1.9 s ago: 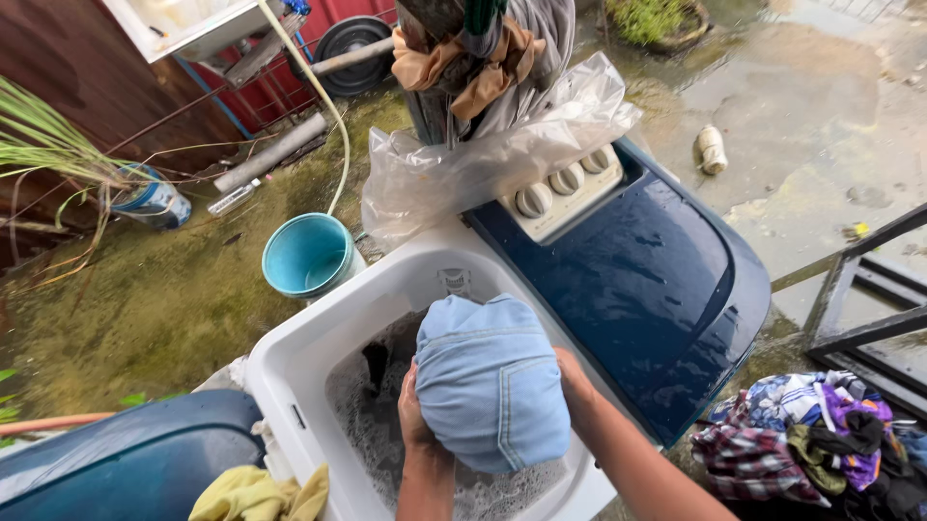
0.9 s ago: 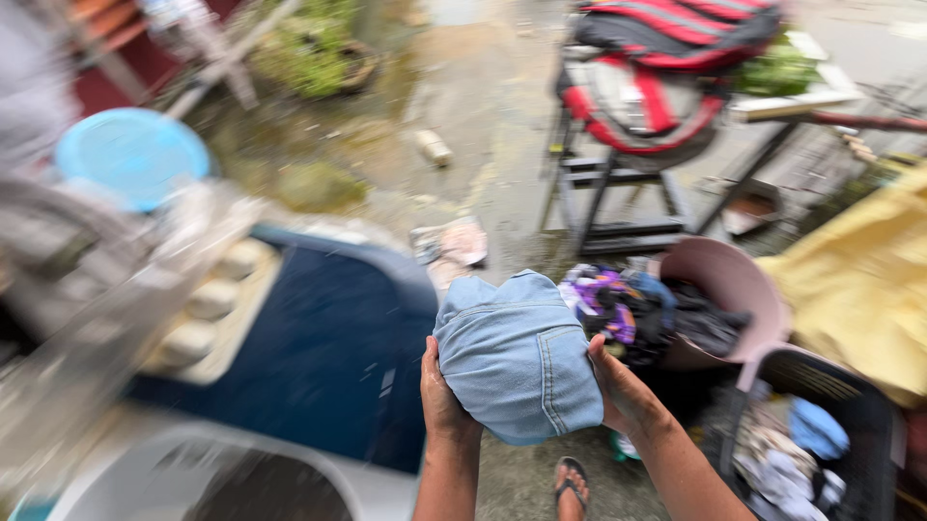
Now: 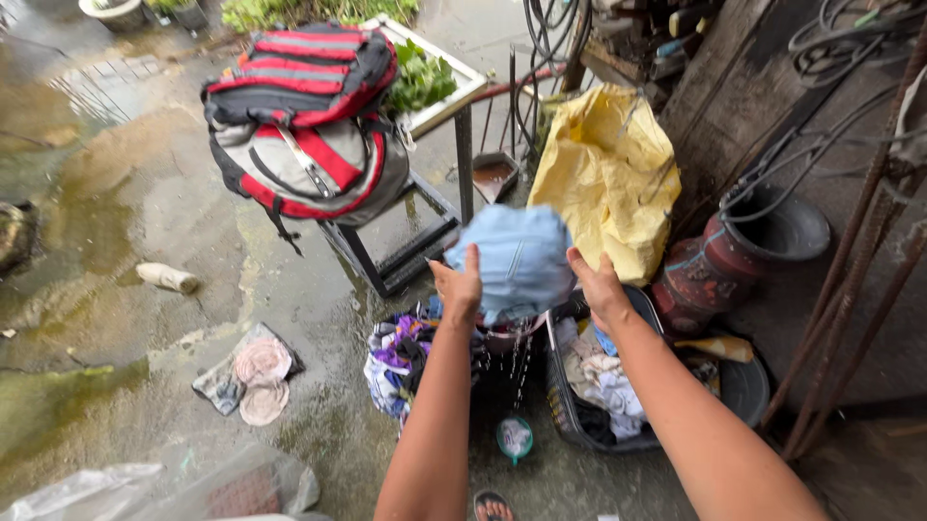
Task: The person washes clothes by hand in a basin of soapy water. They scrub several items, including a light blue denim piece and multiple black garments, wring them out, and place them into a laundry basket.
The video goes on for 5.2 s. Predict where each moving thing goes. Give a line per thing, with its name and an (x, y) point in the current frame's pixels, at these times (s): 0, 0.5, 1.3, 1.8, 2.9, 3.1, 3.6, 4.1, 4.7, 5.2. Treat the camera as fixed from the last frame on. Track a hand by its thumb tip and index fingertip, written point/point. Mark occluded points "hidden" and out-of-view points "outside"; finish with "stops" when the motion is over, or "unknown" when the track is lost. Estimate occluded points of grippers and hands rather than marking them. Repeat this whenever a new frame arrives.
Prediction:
light blue denim garment: (513, 260) (490, 301) stops
left hand: (471, 246)/(441, 256) (467, 284)/(468, 287) outside outside outside outside outside outside outside outside
right hand: (574, 249)/(579, 243) (506, 281)/(497, 282) outside outside outside outside outside outside outside outside

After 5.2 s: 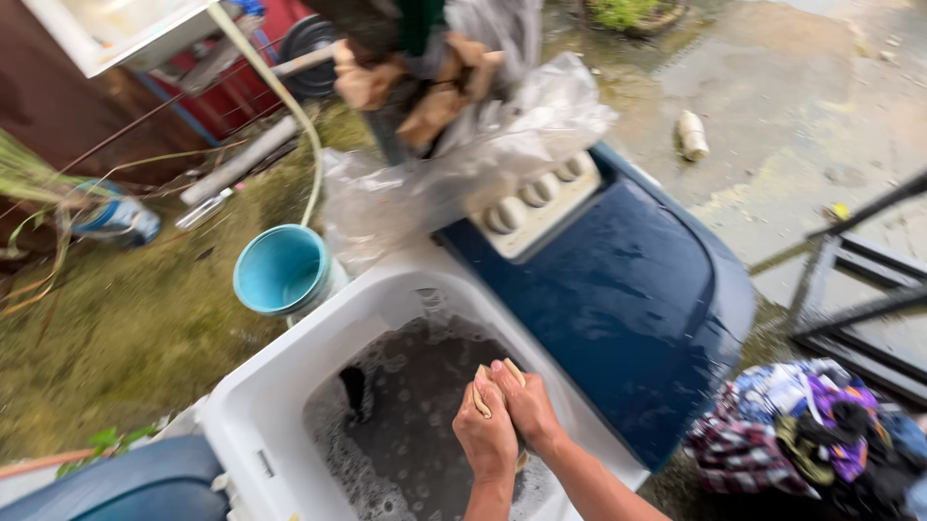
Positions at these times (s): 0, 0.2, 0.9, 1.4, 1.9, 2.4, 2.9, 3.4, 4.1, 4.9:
beige garment: (500, 395) (567, 371) outside outside outside stops
small white garment: (490, 444) (490, 444) (490, 444) (490, 444) (490, 444) (490, 444) (490, 444) (480, 441) (457, 417) (415, 445)
left hand: (483, 378)/(490, 375) (557, 362)/(564, 367) outside/(914, 476) outside outside (831, 458)/(824, 434) (488, 400)/(479, 384) (469, 439)/(460, 437) (431, 421)/(439, 422) (394, 421)/(419, 422)
right hand: (495, 362)/(489, 390) (570, 342)/(549, 361) outside/(896, 460) outside outside (831, 443)/(824, 430) (570, 418)/(557, 405) (460, 401)/(459, 397) (472, 386)/(472, 384) (413, 425)/(408, 437)

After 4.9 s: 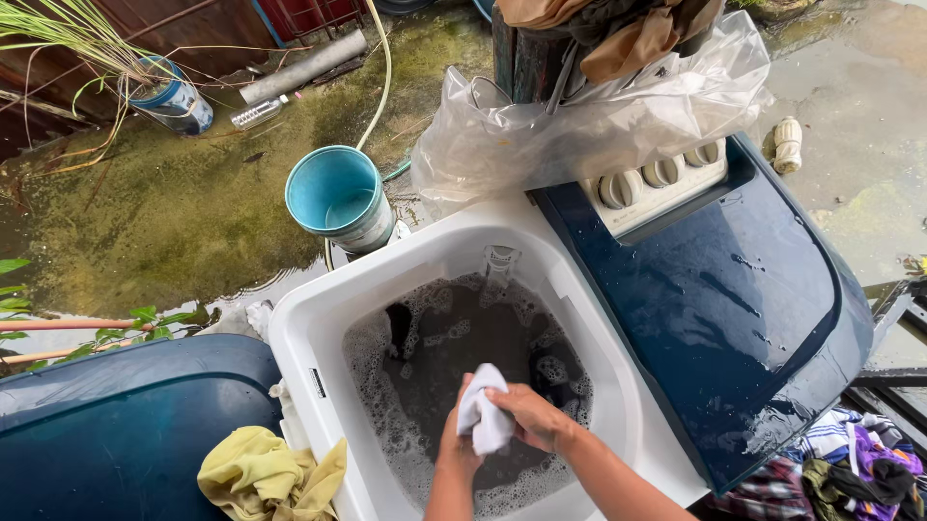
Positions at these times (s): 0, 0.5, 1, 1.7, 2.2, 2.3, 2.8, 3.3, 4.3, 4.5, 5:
small white garment: (485, 410) (532, 385) (553, 389) (715, 414) outside outside outside outside hidden hidden hidden
left hand: (463, 379)/(486, 386) (530, 372)/(510, 376) (562, 370)/(546, 359) (710, 386)/(687, 364) outside outside outside outside (681, 427)/(674, 396) (570, 393)/(561, 374) (409, 360)/(398, 342)
right hand: (489, 390)/(477, 399) (539, 364)/(533, 380) (570, 366)/(542, 384) (713, 398)/(659, 390) outside outside outside outside (683, 420)/(660, 419) (597, 399)/(581, 394) (524, 370)/(516, 374)

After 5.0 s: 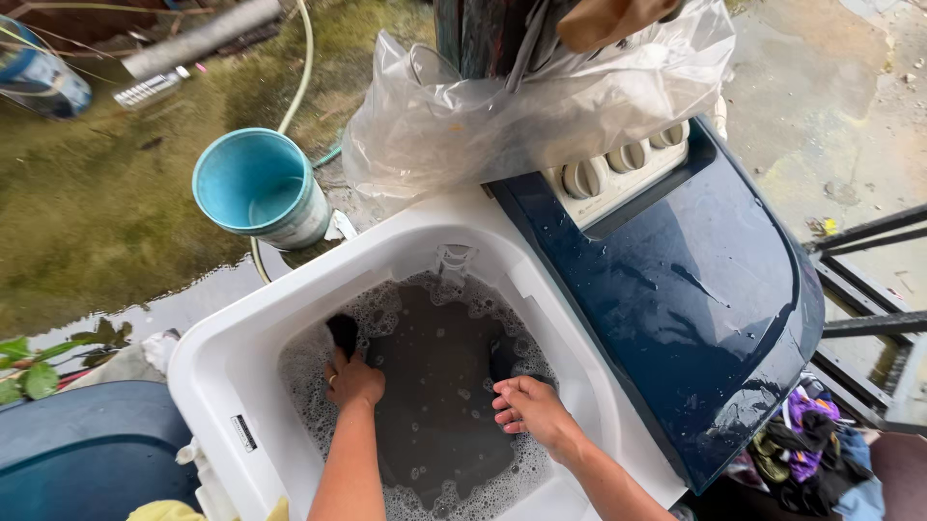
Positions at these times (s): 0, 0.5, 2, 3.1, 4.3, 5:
black garment: (343, 336) (427, 420) outside outside (494, 462) outside
left hand: (371, 375)/(357, 354) (474, 458)/(472, 455) (488, 514)/(465, 477) (393, 462)/(403, 440) (253, 464)/(280, 439) (439, 513)/(448, 495)
right hand: (508, 388)/(498, 391) (508, 400)/(499, 402) (541, 427)/(516, 459) (511, 443)/(504, 430) (607, 363)/(595, 369) (498, 404)/(492, 405)

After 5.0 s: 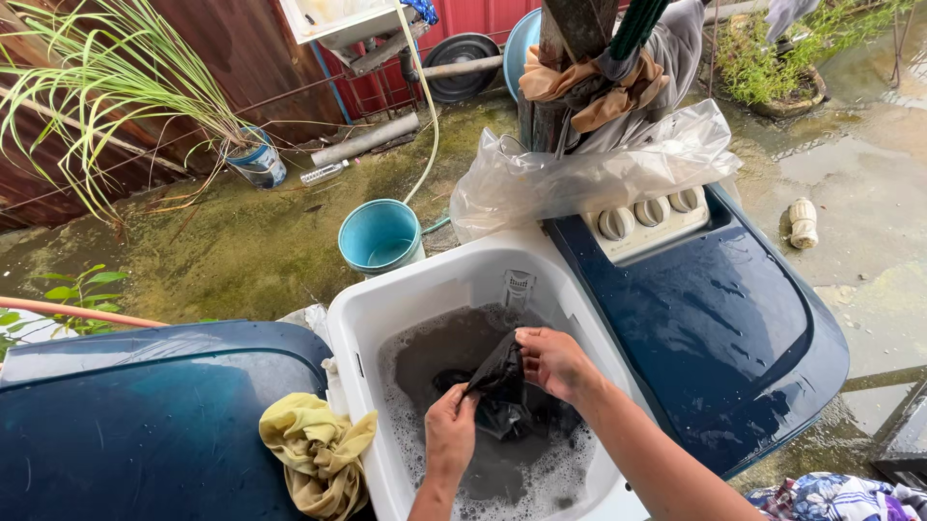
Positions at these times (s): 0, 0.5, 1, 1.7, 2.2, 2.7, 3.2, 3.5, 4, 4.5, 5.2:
black garment: (500, 385) (488, 404) (485, 389) (465, 385) (478, 391) (509, 378) (476, 402) (469, 400) (501, 386) (466, 403) (484, 400)
left hand: (473, 389)/(481, 386) (460, 390)/(454, 420) (410, 362)/(424, 367) (429, 359)/(428, 344) (465, 389)/(431, 383) (452, 406)/(464, 395) (466, 376)/(474, 371) (481, 418)/(465, 398) (445, 397)/(470, 385) (434, 372)/(463, 370) (435, 365)/(422, 388)
right hand: (517, 333)/(515, 337) (536, 366)/(535, 367) (543, 397)/(557, 395) (510, 357)/(503, 366) (475, 348)/(464, 362) (553, 288)/(539, 298) (504, 392)/(498, 385) (475, 381)/(478, 381) (529, 309)/(519, 316) (504, 411)/(498, 395) (534, 376)/(526, 373)

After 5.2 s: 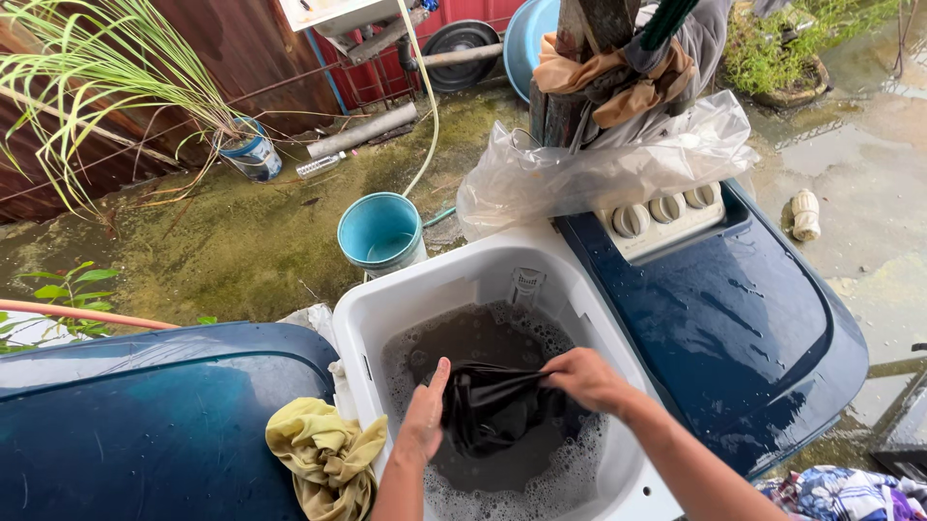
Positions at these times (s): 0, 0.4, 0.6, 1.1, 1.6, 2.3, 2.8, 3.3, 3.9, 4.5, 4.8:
black garment: (495, 404) (508, 372) (553, 374) (547, 385) (478, 371) (480, 379) (484, 365) (486, 377) (503, 396) (497, 423) (504, 441)
left hand: (445, 368)/(430, 391) (411, 355)/(401, 348) (481, 384)/(501, 372) (521, 377)/(529, 365) (483, 364)/(491, 358) (439, 379)/(442, 374) (393, 361)/(420, 350) (461, 348)/(481, 340) (469, 381)/(478, 388) (472, 401)/(489, 404) (493, 433)/(505, 434)
right hand: (549, 380)/(539, 376) (568, 330)/(561, 344) (532, 329)/(533, 346) (563, 329)/(557, 315) (524, 374)/(517, 386) (542, 345)/(544, 357) (605, 303)/(602, 318) (521, 363)/(512, 354) (526, 345)/(533, 346) (534, 373)/(532, 383) (520, 423)/(528, 438)

